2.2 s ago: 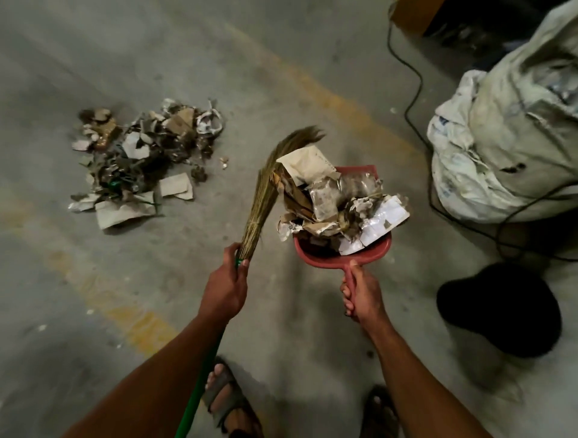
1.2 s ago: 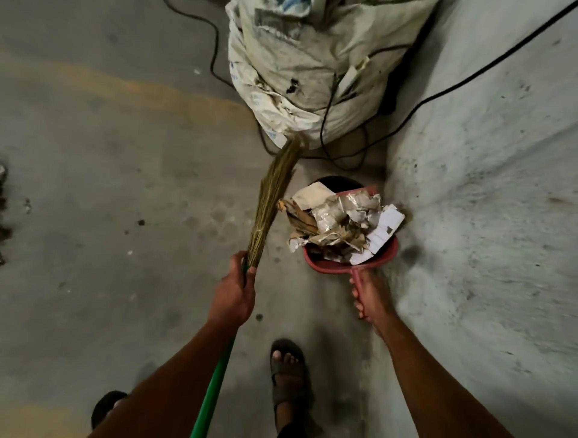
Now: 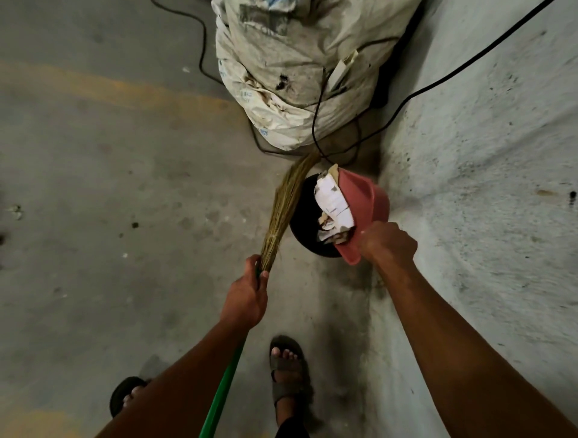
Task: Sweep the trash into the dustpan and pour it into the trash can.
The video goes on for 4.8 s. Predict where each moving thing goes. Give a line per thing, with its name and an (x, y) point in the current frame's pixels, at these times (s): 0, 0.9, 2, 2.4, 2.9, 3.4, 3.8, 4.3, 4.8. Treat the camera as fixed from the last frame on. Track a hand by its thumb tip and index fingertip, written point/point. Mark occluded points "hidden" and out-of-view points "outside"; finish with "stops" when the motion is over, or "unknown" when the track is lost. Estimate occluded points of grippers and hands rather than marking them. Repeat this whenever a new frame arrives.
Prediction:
grass broom with green handle: (266, 262) (216, 267) outside outside outside outside outside outside outside
red plastic dustpan: (360, 213) (336, 191) (14, 230) outside outside outside outside outside outside
bunch of white paper and wrapper scraps: (332, 208) (315, 214) stops
left hand: (266, 271)/(264, 257) (216, 276)/(213, 262) outside outside outside outside outside outside outside
right hand: (358, 235)/(375, 236) (346, 229)/(359, 227) (36, 254)/(38, 267) outside outside/(7, 221) outside/(14, 223) outside outside/(12, 233) outside/(26, 204)

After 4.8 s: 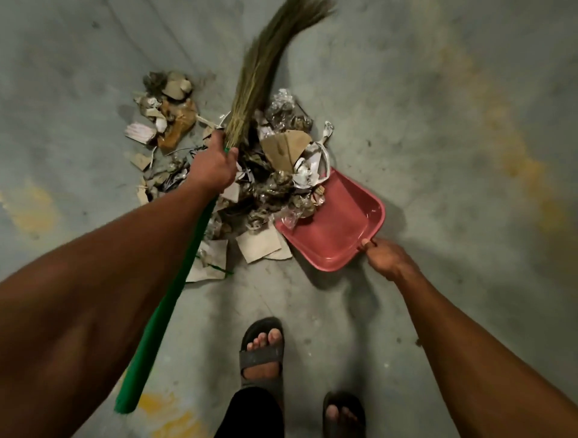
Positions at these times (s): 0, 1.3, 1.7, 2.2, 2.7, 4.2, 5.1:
grass broom with green handle: (231, 144) (236, 214) (278, 299) outside outside outside outside
red plastic dustpan: (332, 221) (352, 209) (432, 281) outside outside outside outside
bunch of brown cardboard and crumpled plastic: (293, 158) (334, 191) (394, 243) (497, 354) outside outside outside
left hand: (236, 147)/(223, 134) (237, 222)/(228, 195) (284, 311)/(265, 281) outside outside outside outside
right hand: (363, 236)/(365, 243) (384, 254)/(370, 263) (467, 341)/(445, 347) outside outside outside outside

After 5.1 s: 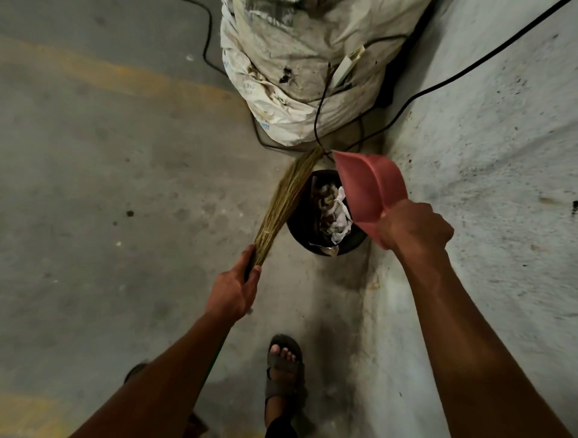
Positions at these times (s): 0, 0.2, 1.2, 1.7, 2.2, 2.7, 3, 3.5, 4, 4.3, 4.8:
grass broom with green handle: (257, 258) (256, 261) (248, 259) (190, 259) (17, 299) outside outside outside outside outside outside
red plastic dustpan: (371, 194) (349, 187) (338, 203) (257, 193) (91, 232) outside outside outside outside outside outside
left hand: (259, 264)/(252, 241) (257, 268)/(250, 244) (248, 264)/(240, 243) (192, 270)/(179, 249) (23, 310)/(15, 296) outside outside outside outside outside outside
right hand: (380, 220)/(402, 218) (364, 211)/(371, 216) (344, 236)/(350, 235) (257, 229)/(258, 241) (96, 268)/(102, 271) outside outside outside outside outside outside

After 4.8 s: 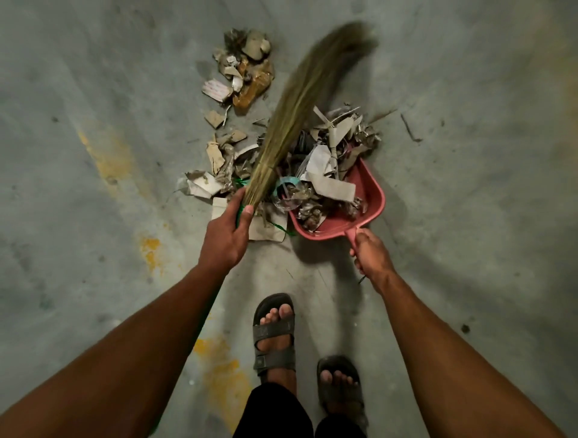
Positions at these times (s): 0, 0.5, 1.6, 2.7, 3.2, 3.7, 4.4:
grass broom with green handle: (251, 200) (248, 212) (273, 227) (319, 275) (363, 379) outside outside
red plastic dustpan: (334, 197) (346, 238) (355, 219) (444, 277) (512, 387) outside outside
bunch of grey strips and paper scraps: (327, 167) (330, 196) (362, 201) (440, 241) (512, 339) outside outside
left hand: (248, 205)/(240, 185) (246, 219)/(237, 199) (273, 231)/(268, 212) (323, 285)/(302, 252) (367, 398)/(343, 348) outside outside
right hand: (358, 230)/(348, 240) (375, 271)/(361, 283) (383, 250)/(367, 259) (488, 331)/(462, 343) outside outside outside

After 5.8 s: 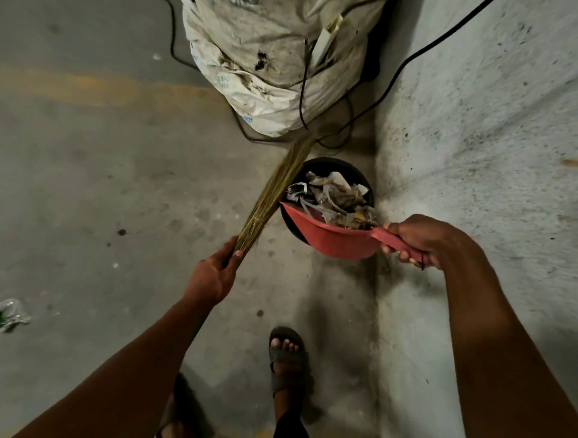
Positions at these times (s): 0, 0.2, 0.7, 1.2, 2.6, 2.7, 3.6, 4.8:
grass broom with green handle: (242, 246) (242, 247) (240, 247) (241, 249) (254, 246) (252, 246) (253, 243) (231, 254)
red plastic dustpan: (336, 234) (335, 232) (327, 242) (315, 265) (335, 184) (336, 188) (343, 190) (311, 195)
bunch of grey strips and paper scraps: (332, 199) (336, 192) (334, 193) (308, 219) stops
left hand: (240, 250)/(235, 233) (239, 250)/(234, 233) (237, 251)/(231, 233) (238, 252)/(232, 233) (251, 250)/(245, 232) (251, 250)/(244, 232) (250, 247)/(244, 229) (229, 258)/(220, 242)
right hand: (386, 226)/(385, 253) (377, 219)/(380, 236) (382, 222)/(387, 245) (376, 245)/(382, 274) (330, 225)/(344, 217) (329, 222)/(354, 216) (325, 238)/(350, 233) (322, 222)/(337, 223)

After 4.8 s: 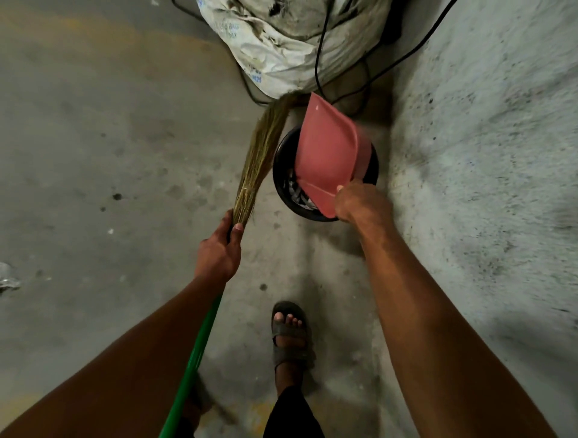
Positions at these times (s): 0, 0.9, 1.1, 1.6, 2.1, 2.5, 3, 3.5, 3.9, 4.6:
grass broom with green handle: (240, 219) (247, 221) (246, 217) (241, 224) (241, 221) (236, 228) (166, 255) outside outside outside
red plastic dustpan: (331, 156) (361, 140) (347, 144) (343, 154) (339, 158) (370, 131) (203, 173) outside outside outside
left hand: (238, 221)/(227, 205) (244, 225)/(236, 208) (242, 222)/(234, 204) (238, 229)/(229, 210) (236, 226)/(229, 208) (232, 232)/(224, 213) (165, 265)/(163, 264) outside outside outside
right hand: (342, 186)/(357, 189) (367, 180)/(380, 185) (351, 177)/(365, 182) (362, 201)/(369, 194) (353, 204)/(358, 204) (366, 189)/(377, 196) (213, 217)/(209, 241) (25, 273)/(9, 301) outside outside

